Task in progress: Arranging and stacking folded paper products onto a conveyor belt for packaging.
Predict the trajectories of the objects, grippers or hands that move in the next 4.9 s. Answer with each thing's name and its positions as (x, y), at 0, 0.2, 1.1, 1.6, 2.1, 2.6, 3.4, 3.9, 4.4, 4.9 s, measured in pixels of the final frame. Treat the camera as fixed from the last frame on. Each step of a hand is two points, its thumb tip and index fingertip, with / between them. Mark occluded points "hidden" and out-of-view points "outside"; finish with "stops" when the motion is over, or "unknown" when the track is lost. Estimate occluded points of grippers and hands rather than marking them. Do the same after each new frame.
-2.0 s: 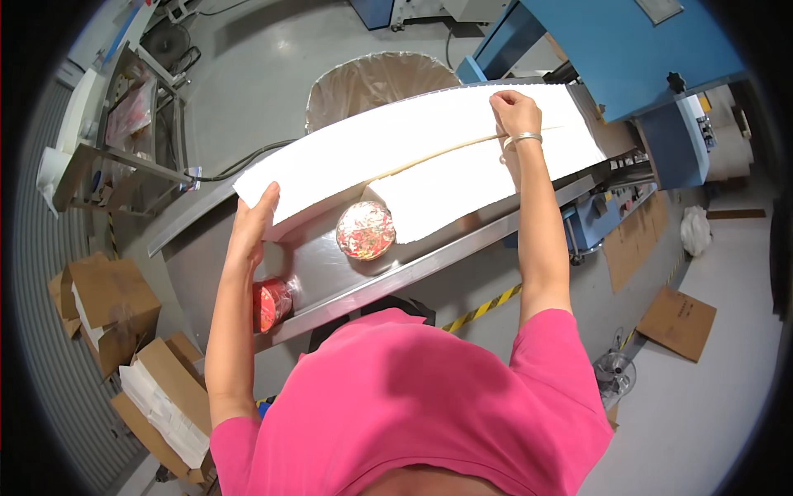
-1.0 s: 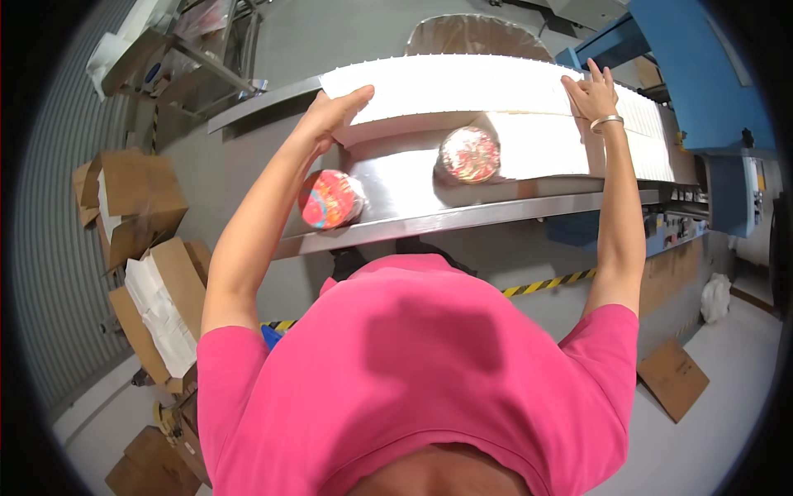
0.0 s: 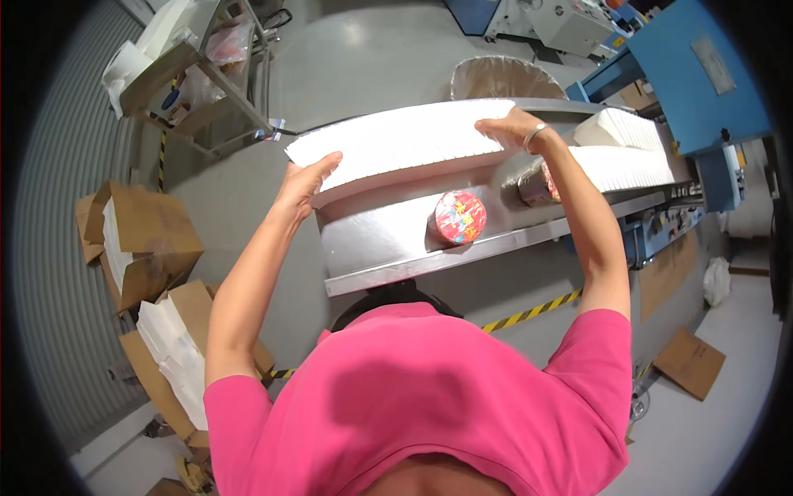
long stack of folded white napkins: (403, 144) (388, 144) (291, 65) outside outside (212, 4) (207, 13) outside stops
left hand: (341, 154)/(331, 146) (325, 171)/(315, 161) (225, 87)/(230, 72) outside outside (190, 17)/(188, 33) (170, 55)/(175, 73) outside/(192, 4) outside outside
right hand: (478, 124)/(481, 132) (466, 128)/(475, 135) (407, 76)/(450, 60) outside outside outside outside outside stops

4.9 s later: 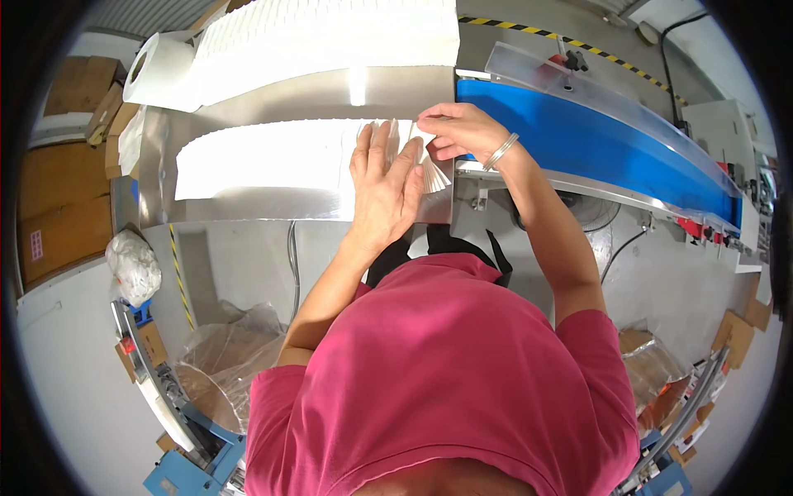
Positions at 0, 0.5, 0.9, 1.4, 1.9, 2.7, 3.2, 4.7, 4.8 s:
long stack of folded white napkins: (304, 156) (300, 157) (298, 157) (297, 154) (286, 154) (279, 154) (270, 154) stops
small white napkin bundle: (432, 164) (489, 135) (601, 136) (601, 136) (601, 136) (601, 136) hidden hidden hidden
small white napkin bundle: hidden hidden (441, 158) (562, 122) (708, 188) (708, 188) (708, 188) hidden hidden
small white napkin bundle: hidden hidden hidden hidden (490, 117) (647, 153) (647, 153) hidden hidden
small white napkin bundle: hidden hidden hidden hidden hidden (547, 108) (727, 200) stops
small white napkin bundle: hidden hidden hidden hidden hidden hidden (333, 167) (704, 175) (704, 175)
left hand: (419, 171)/(414, 145) (395, 176)/(387, 144) (409, 181)/(413, 158) (383, 177)/(381, 149) (385, 172)/(371, 145) (370, 171)/(370, 147) (385, 173)/(375, 151) (364, 176)/(368, 155) (363, 175)/(356, 158)
right hand: (422, 120)/(418, 123) (517, 132)/(513, 136) (458, 123)/(478, 132) (576, 131)/(594, 114) (518, 128)/(527, 107) (518, 117)/(539, 100) (409, 136)/(415, 120) (391, 118)/(420, 118) (396, 133)/(413, 119)

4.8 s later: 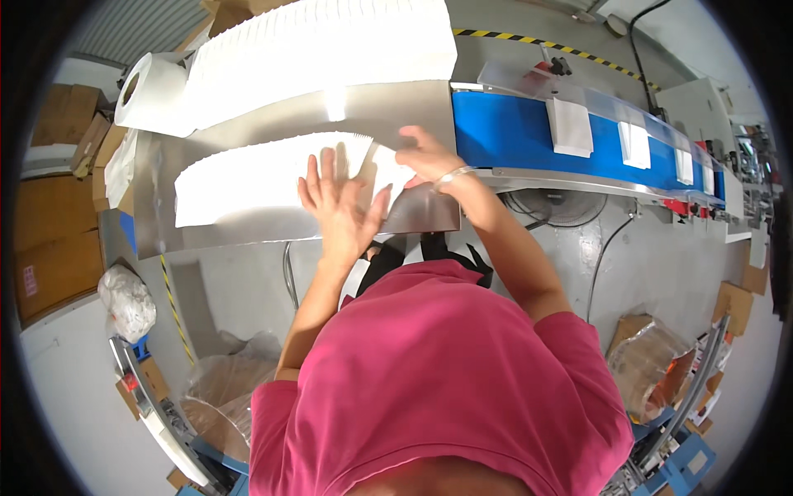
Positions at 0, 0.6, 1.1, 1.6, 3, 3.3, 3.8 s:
long stack of folded white napkins: (270, 176) (261, 175) (255, 178) (254, 176) (236, 178) stops
small white napkin bundle: (390, 174) (596, 104) (596, 104) (596, 104) (596, 104) (596, 104) hidden
small white napkin bundle: hidden (352, 167) (645, 129) stops
small white napkin bundle: hidden hidden (322, 153) (461, 111) (537, 89) stops
small white napkin bundle: hidden hidden hidden hidden (478, 114) (499, 112) (499, 112)
small white napkin bundle: hidden hidden hidden hidden hidden (262, 154) (471, 111)
left hand: (370, 192)/(363, 176) (361, 192)/(359, 169) (334, 190)/(333, 166) (318, 182)/(307, 153) (291, 180)/(285, 157) (299, 184)/(300, 165) (282, 183)/(274, 159)
right hand: (397, 149)/(409, 134) (369, 146)/(393, 134) (452, 120)/(485, 96) (510, 127)/(525, 113) (489, 135)/(508, 119) (379, 123)/(410, 110) (491, 128)/(501, 111)

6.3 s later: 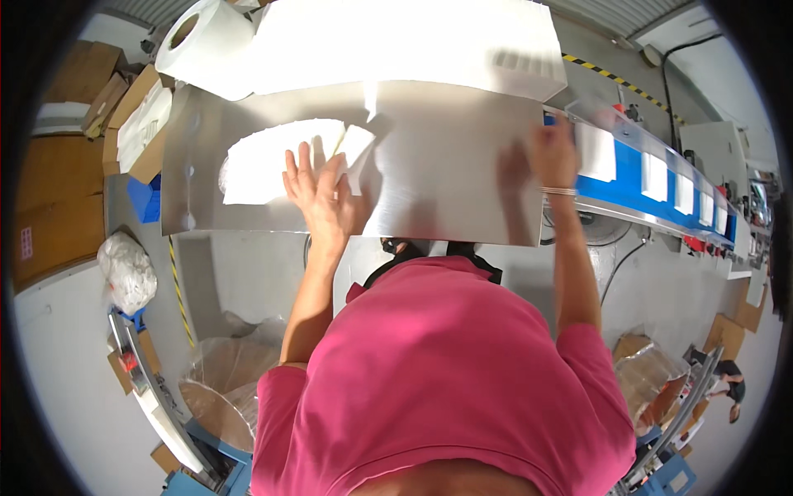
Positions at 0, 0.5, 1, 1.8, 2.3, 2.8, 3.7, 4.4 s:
long stack of folded white napkins: (283, 159) (291, 159) (279, 158) (270, 159) (277, 157) (269, 156) (259, 160) (329, 144)
small white napkin bundle: (356, 146) (506, 144) (659, 181) (659, 181) (659, 181) (659, 181) (659, 181) hidden
small white napkin bundle: hidden hidden (354, 165) (610, 154) stops
small white napkin bundle: hidden hidden hidden (337, 152) (546, 136) (700, 194) stops
small white napkin bundle: hidden hidden hidden hidden hidden (333, 156) (679, 178) (679, 178)
small white napkin bundle: hidden hidden hidden hidden hidden hidden (308, 147) (627, 139)
left hand: (338, 179)/(341, 157) (318, 169)/(304, 143) (347, 185)/(352, 167) (326, 179)/(332, 160) (294, 170)/(285, 146) (322, 172)/(302, 157) (303, 180)/(301, 160) (331, 161)/(307, 138)
right hand: (534, 133)/(549, 117) (516, 141)/(522, 128) (359, 127)/(381, 132) (385, 127)/(409, 119) (556, 146)/(566, 140) (358, 139)/(366, 121) (368, 124)/(387, 117) (553, 147)/(554, 139)

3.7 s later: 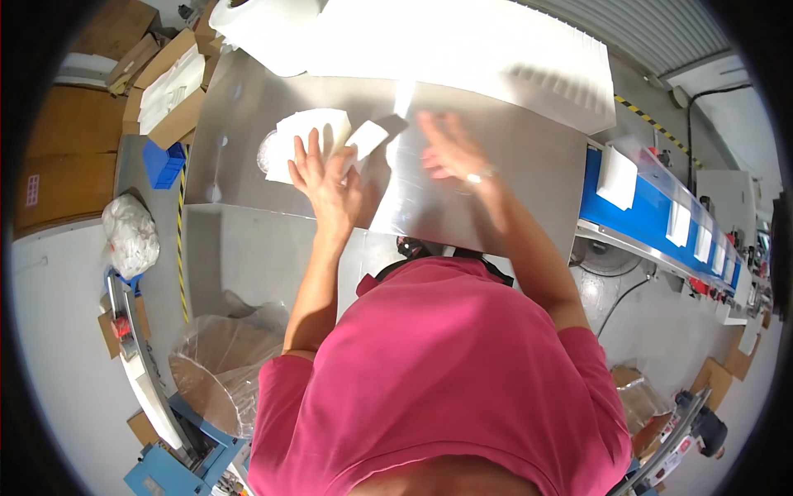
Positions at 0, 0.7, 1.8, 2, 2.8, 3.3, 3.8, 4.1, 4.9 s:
long stack of folded white napkins: (307, 143) (383, 139) (444, 146) (437, 145) (422, 147) (445, 155) (462, 161) (468, 145) (623, 188)
small white napkin bundle: (365, 139) (666, 189) (666, 189) (666, 189) (666, 189) (666, 189) hidden hidden hidden
small white napkin bundle: hidden (575, 162) (639, 163) (639, 163) (639, 163) (639, 163) (639, 163) (639, 163) hidden
small white napkin bundle: hidden hidden (574, 154) (592, 148) (653, 187) (653, 187) (653, 187) (653, 187) hidden
small white napkin bundle: hidden hidden hidden hidden (574, 155) (619, 176) stops
left hand: (351, 172)/(354, 151) (383, 157)/(362, 129) (441, 164)/(444, 141) (435, 163)/(440, 142) (407, 153)/(418, 131) (439, 179)/(407, 142) (452, 173)/(441, 142) (461, 141)/(458, 131) (467, 134)/(480, 147)
right hand: (428, 128)/(442, 123) (589, 179)/(589, 170) (580, 179)/(589, 170) (554, 162)/(566, 149) (542, 160)/(556, 156) (466, 161)/(458, 149) (466, 162)/(474, 134) (489, 138)/(484, 140) (640, 188)/(642, 190)

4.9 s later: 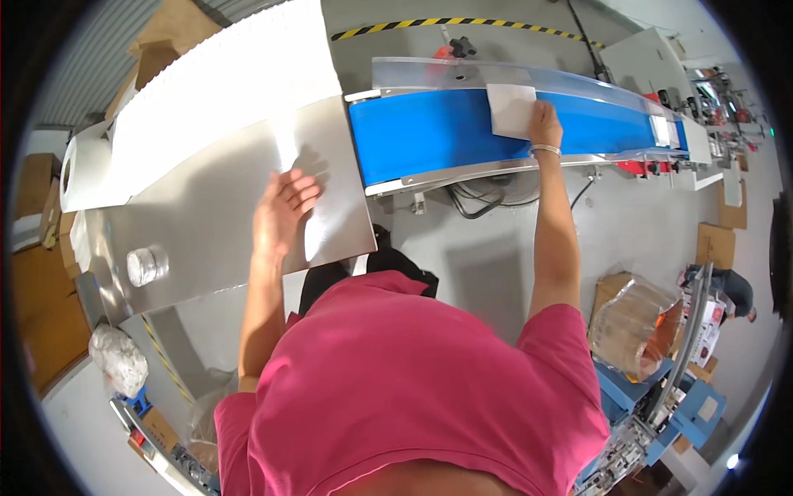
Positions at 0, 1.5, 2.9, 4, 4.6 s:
red printed can: hidden (142, 453) (131, 454) (177, 482) (177, 482)
left hand: (270, 176)/(298, 176) (172, 440)/(172, 437) (192, 481)/(194, 487) (159, 453)/(157, 459) outside
right hand: (532, 101)/(538, 101) (169, 463)/(167, 463) (137, 453)/(123, 450) (151, 446)/(149, 439) (158, 460)/(161, 455)

